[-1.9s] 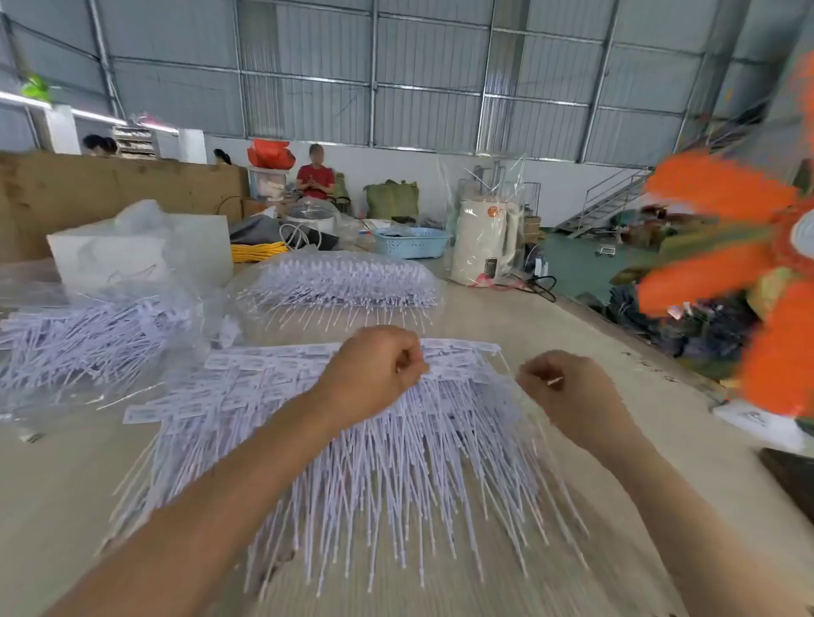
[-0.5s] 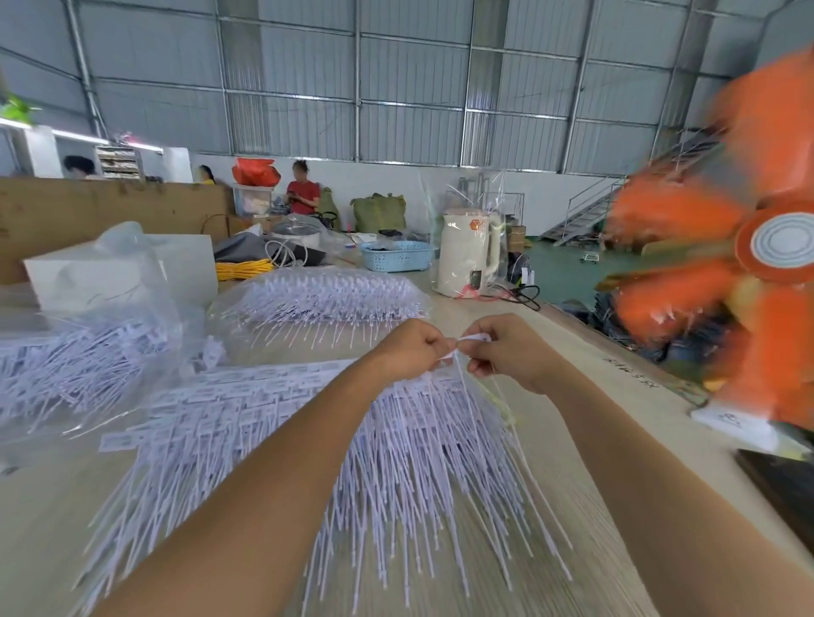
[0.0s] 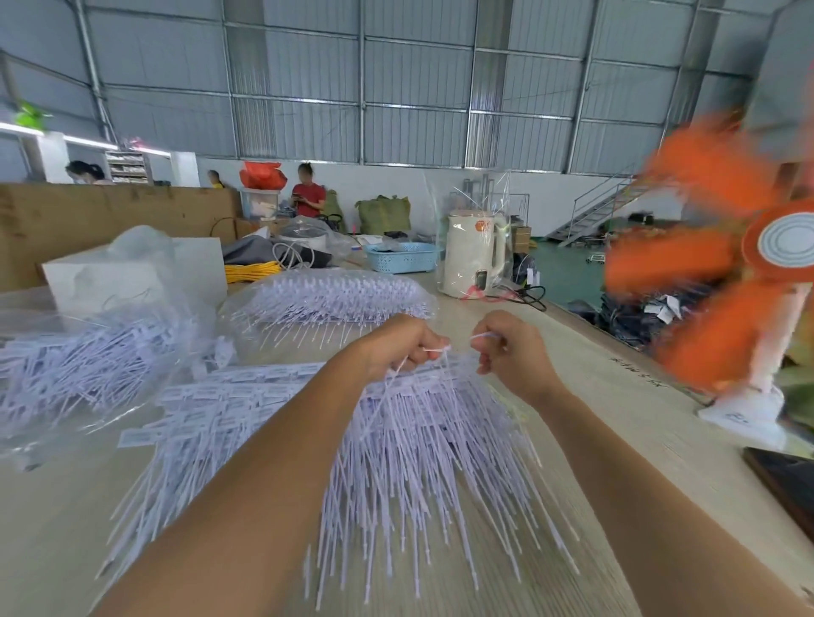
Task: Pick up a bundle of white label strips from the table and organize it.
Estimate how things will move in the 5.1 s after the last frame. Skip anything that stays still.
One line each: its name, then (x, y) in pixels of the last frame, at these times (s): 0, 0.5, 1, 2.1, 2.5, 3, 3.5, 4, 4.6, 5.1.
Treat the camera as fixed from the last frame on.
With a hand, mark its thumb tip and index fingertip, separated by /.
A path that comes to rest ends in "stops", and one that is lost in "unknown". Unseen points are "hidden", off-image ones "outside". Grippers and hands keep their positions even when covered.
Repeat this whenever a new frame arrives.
bundle of white label strips: (435, 356) (451, 363) (430, 358) (417, 356) (427, 356) (418, 357) (405, 361) (419, 362) (406, 362) (405, 352)
left hand: (446, 344)/(440, 355) (443, 362)/(449, 342) (425, 365)/(413, 372) (404, 361)/(420, 361) (418, 363)/(418, 338) (408, 353)/(398, 373) (403, 350)/(393, 364) (401, 370)/(406, 343) (394, 375)/(392, 367) (402, 342)/(392, 362)
right hand: (479, 337)/(480, 345) (440, 346)/(440, 348) (432, 346)/(428, 342) (447, 329)/(448, 332) (412, 353)/(411, 349) (413, 349)/(412, 353) (445, 338)/(440, 344) (400, 350)/(403, 351) (404, 364)/(406, 371) (410, 345)/(408, 343)

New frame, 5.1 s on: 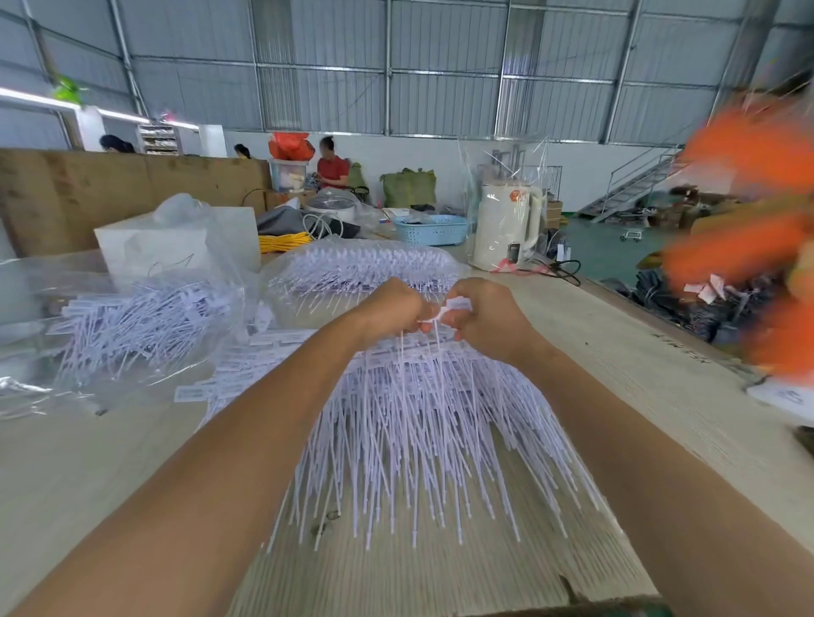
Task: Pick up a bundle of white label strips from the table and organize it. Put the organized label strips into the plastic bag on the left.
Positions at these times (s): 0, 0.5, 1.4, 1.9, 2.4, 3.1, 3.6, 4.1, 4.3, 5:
bundle of white label strips: (445, 318) (458, 322) (432, 318) (491, 289) (476, 273) (285, 283) (124, 303) (208, 306) (192, 308) hidden
left hand: (441, 308)/(432, 327) (413, 342)/(434, 334) (425, 313)/(416, 334) (413, 315)/(399, 333) (476, 275)/(480, 308) (296, 304)/(302, 324) (74, 322)/(73, 339) (171, 331)/(170, 326) (169, 329)/(157, 325) (390, 361)/(380, 337)
right hand: (450, 311)/(448, 309) (453, 300)/(462, 302) (429, 320)/(436, 318) (470, 286)/(474, 291) (453, 255)/(451, 258) (283, 270)/(283, 272) (113, 305)/(152, 283) (201, 316)/(215, 281) (187, 319)/(195, 291) (426, 358)/(420, 347)

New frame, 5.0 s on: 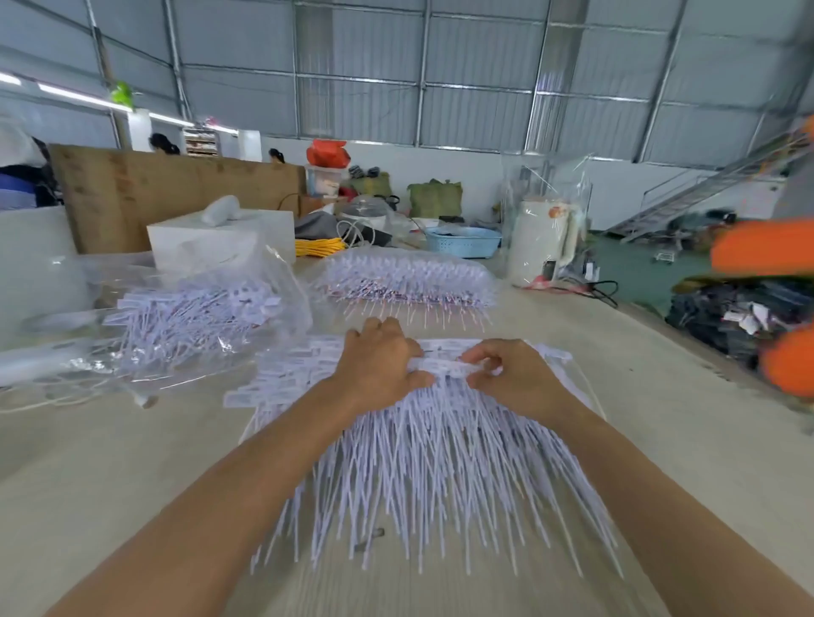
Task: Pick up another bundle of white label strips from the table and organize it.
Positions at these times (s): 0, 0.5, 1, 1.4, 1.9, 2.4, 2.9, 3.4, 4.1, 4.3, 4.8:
bundle of white label strips: (441, 369) (479, 350) (478, 343) (484, 345) (452, 353) (479, 348) (469, 347) (467, 344) (471, 346) (467, 344) (467, 340)
left hand: (435, 375)/(423, 350) (485, 333)/(481, 345) (475, 327)/(472, 347) (474, 338)/(476, 351) (455, 339)/(463, 359) (458, 345)/(469, 331) (469, 330)/(459, 350) (459, 333)/(448, 345) (443, 351)/(467, 326) (451, 356)/(455, 320) (460, 330)/(449, 352)
right hand: (471, 375)/(465, 363) (492, 335)/(488, 338) (477, 334)/(477, 335) (492, 338)/(489, 341) (547, 337)/(556, 342) (480, 349)/(478, 343) (475, 345)/(469, 342) (478, 338)/(467, 342) (461, 340)/(457, 337) (462, 335)/(462, 335) (463, 339)/(467, 338)

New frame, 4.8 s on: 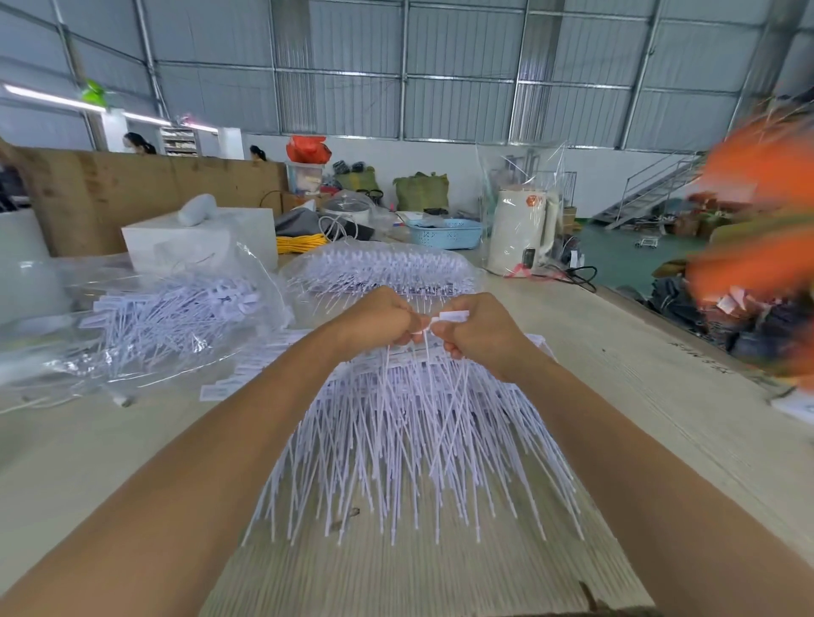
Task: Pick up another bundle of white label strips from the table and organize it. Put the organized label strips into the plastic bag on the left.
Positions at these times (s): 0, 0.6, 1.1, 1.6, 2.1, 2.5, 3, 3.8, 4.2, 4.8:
bundle of white label strips: (438, 327) (407, 339) (446, 343) (434, 327) (524, 313) (448, 331) (429, 329) (357, 308) (157, 310) hidden
left hand: (430, 317)/(419, 339) (399, 346)/(416, 351) (417, 349)/(430, 351) (424, 315)/(421, 332) (410, 311)/(398, 324) (421, 307)/(420, 330) (395, 323)/(396, 323) (342, 330)/(340, 365) (115, 339)/(132, 355) (201, 308)/(201, 321)
right hand: (433, 326)/(437, 325) (492, 301)/(495, 300) (427, 340)/(427, 340) (435, 326)/(433, 320) (526, 267)/(526, 264) (428, 310)/(434, 314) (407, 316)/(409, 316) (352, 294)/(340, 286) (171, 306)/(165, 297) (194, 332)/(181, 320)

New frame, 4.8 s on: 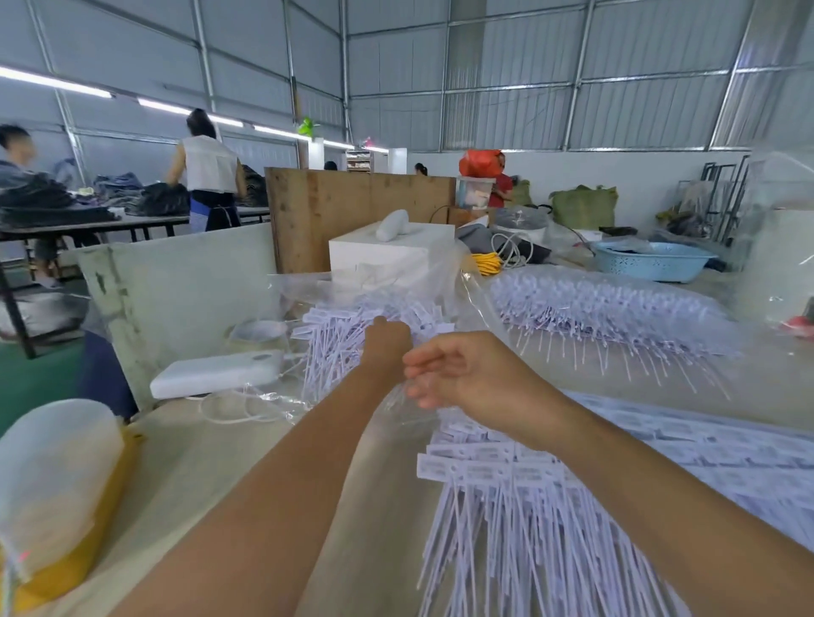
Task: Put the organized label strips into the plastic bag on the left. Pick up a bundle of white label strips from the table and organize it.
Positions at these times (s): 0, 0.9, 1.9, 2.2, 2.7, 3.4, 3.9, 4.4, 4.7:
bundle of white label strips: hidden (771, 484) (796, 387) outside outside outside outside outside outside
left hand: (400, 335)/(396, 348) (766, 487)/(740, 465) outside/(780, 356) outside/(813, 401) outside outside outside outside outside
right hand: (415, 381)/(402, 363) outside/(806, 503) outside outside outside outside outside outside outside

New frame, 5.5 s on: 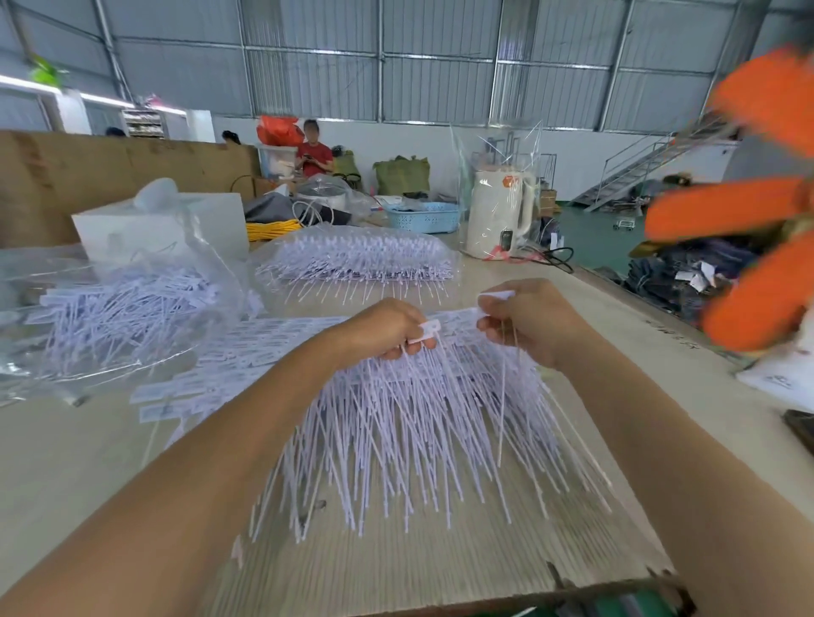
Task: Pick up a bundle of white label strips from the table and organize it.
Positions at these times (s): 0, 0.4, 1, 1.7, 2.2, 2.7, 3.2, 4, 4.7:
bundle of white label strips: (426, 335) (440, 337) (422, 326) (417, 332) (428, 321) (423, 322) (426, 324) (424, 315) (517, 276)
left hand: (419, 332)/(433, 344) (440, 346)/(441, 321) (416, 334)/(409, 348) (417, 322)/(416, 344) (440, 333)/(428, 311) (420, 314)/(410, 330) (393, 337)/(420, 343) (407, 309)/(397, 334) (413, 325)/(401, 354)
right hand: (478, 304)/(479, 302) (425, 329)/(426, 333) (428, 323)/(424, 321) (487, 294)/(490, 296) (425, 321)/(426, 315) (441, 315)/(429, 310) (460, 287)/(461, 288) (420, 312)/(418, 312) (499, 232)/(497, 233)

